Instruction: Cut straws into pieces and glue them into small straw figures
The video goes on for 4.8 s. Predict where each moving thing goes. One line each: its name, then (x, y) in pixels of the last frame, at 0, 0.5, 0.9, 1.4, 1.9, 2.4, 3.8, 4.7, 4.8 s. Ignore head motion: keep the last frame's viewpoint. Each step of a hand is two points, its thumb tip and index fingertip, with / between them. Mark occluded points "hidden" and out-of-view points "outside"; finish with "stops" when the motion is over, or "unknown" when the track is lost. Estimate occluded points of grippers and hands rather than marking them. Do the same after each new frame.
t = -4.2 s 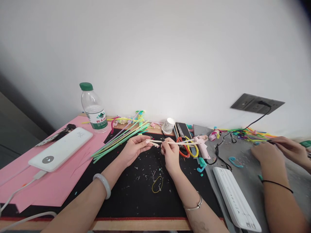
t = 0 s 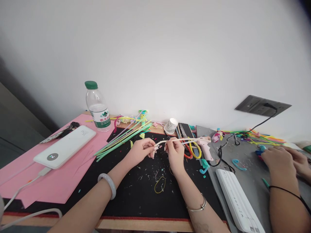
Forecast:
long pale pink pipe cleaner: (179, 140) (178, 140) (177, 142) (171, 152) (173, 151) (173, 148) (173, 152) (175, 149) (175, 149)
left hand: (157, 148)/(156, 148) (158, 150)/(156, 153) (152, 141)/(151, 143) (150, 138)/(150, 140) (153, 142)/(153, 144) (153, 143)/(152, 145) (152, 141)/(152, 143) (154, 144)/(155, 141) (154, 143)/(155, 141)
right hand: (169, 139)/(168, 147) (169, 139)/(167, 146) (165, 142)/(163, 148) (161, 146)/(159, 151) (164, 143)/(161, 147) (167, 141)/(164, 147) (159, 144)/(156, 143) stops

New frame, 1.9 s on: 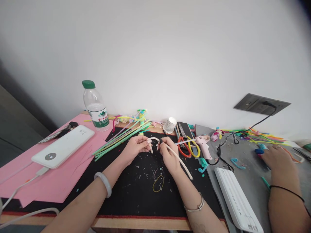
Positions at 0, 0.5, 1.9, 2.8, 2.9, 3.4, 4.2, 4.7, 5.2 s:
long pale pink pipe cleaner: (171, 150) (171, 147) (171, 151) (173, 148) (173, 148) (176, 136) (174, 141) (179, 159) (183, 156)
left hand: (151, 141)/(151, 143) (151, 142)/(150, 144) (150, 140)/(150, 142) (152, 143)/(153, 141) (152, 142)/(153, 140) (156, 148)/(155, 145) (151, 142)/(151, 141) (154, 143)/(152, 148) (156, 147)/(152, 151)
right hand: (162, 142)/(159, 146) (165, 140)/(162, 146) (157, 143)/(154, 142) (158, 143)/(156, 143) (158, 142)/(155, 143) (166, 139)/(164, 146) (166, 138)/(164, 143) (158, 143)/(158, 150) (165, 140)/(165, 148)

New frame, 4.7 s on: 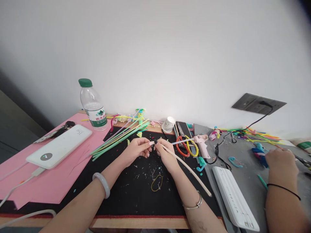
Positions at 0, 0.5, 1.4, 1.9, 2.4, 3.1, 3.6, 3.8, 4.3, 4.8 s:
long pale pink pipe cleaner: (178, 158) (181, 155) (173, 165) (175, 168) (178, 170) (175, 170) (170, 168) (169, 167) (175, 171) (178, 172)
left hand: (153, 143)/(151, 147) (155, 146)/(151, 150) (152, 141)/(150, 144) (154, 144)/(154, 140) (153, 142)/(153, 143) (153, 143)/(153, 143) (152, 143)/(152, 144) (153, 143)/(153, 144) (152, 146)/(155, 146) (152, 146)/(155, 148)
right hand: (157, 142)/(156, 150) (163, 139)/(163, 148) (159, 140)/(163, 150) (158, 140)/(162, 150) (157, 141)/(161, 151) (157, 141)/(160, 149) (156, 143)/(160, 150) (156, 142)/(159, 149) (156, 142)/(160, 152) (156, 143)/(161, 152)

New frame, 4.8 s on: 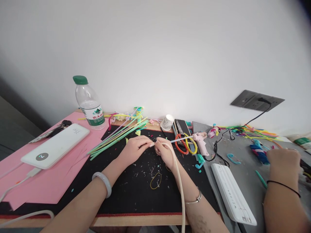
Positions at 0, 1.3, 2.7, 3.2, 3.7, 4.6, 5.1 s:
long pale pink pipe cleaner: (177, 170) (171, 130) (155, 109) (148, 104) (156, 114) (160, 108) (170, 120)
scissors with red and yellow handles: (183, 140) (181, 139) (164, 135) (163, 131) (162, 144) (164, 148) (164, 149)
left hand: (151, 144)/(154, 146) (148, 137)/(147, 140) (141, 132)/(141, 133) (136, 129)/(136, 128) (133, 128)/(132, 126) (139, 131)/(139, 130) (144, 137)/(144, 136)
right hand: (155, 141)/(160, 150) (185, 133)/(188, 130) (166, 144)/(174, 142) (160, 144)/(162, 143) (157, 151)/(164, 151) (160, 153)/(168, 155) (160, 154)/(168, 156)

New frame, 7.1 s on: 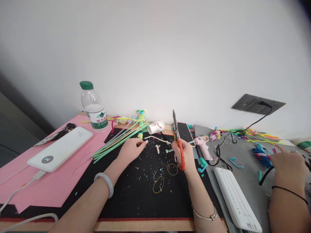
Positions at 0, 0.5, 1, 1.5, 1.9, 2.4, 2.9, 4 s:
long pale pink pipe cleaner: (164, 141) (164, 141) (164, 141) (164, 141) (171, 142) (139, 119) (119, 119) (155, 148)
scissors with red and yellow handles: (178, 141) (182, 141) (182, 140) (184, 140) (184, 139) (177, 142) (148, 158) (148, 163)
small white paper cup: (156, 127) (157, 126) (165, 125) stops
right hand: (173, 143)/(177, 149) (176, 141)/(180, 149) (177, 142)/(181, 150) (178, 141)/(182, 149) (178, 141)/(182, 149) (172, 144)/(177, 151) (150, 167)/(153, 161) (159, 149)/(158, 150)

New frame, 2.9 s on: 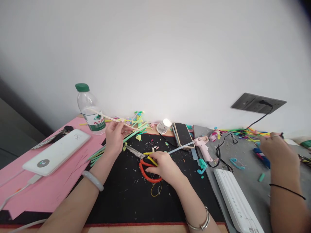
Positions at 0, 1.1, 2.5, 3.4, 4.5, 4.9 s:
long pale pink pipe cleaner: (116, 120) (152, 150) (156, 169) (157, 177) (159, 173) (160, 175)
small pale pink pipe cleaner figure: (154, 150) hidden (153, 140) (152, 141) (150, 140) (151, 142)
left hand: (124, 121)/(122, 123) (138, 131)/(140, 137) (149, 139)/(152, 139) (153, 145)/(156, 142) (152, 142)/(153, 142) (153, 146)/(155, 146)
right hand: (147, 170)/(150, 163) (157, 151)/(156, 151) (156, 143)/(156, 140) (156, 143)/(156, 141) (154, 143)/(155, 140) (154, 144)/(152, 141)

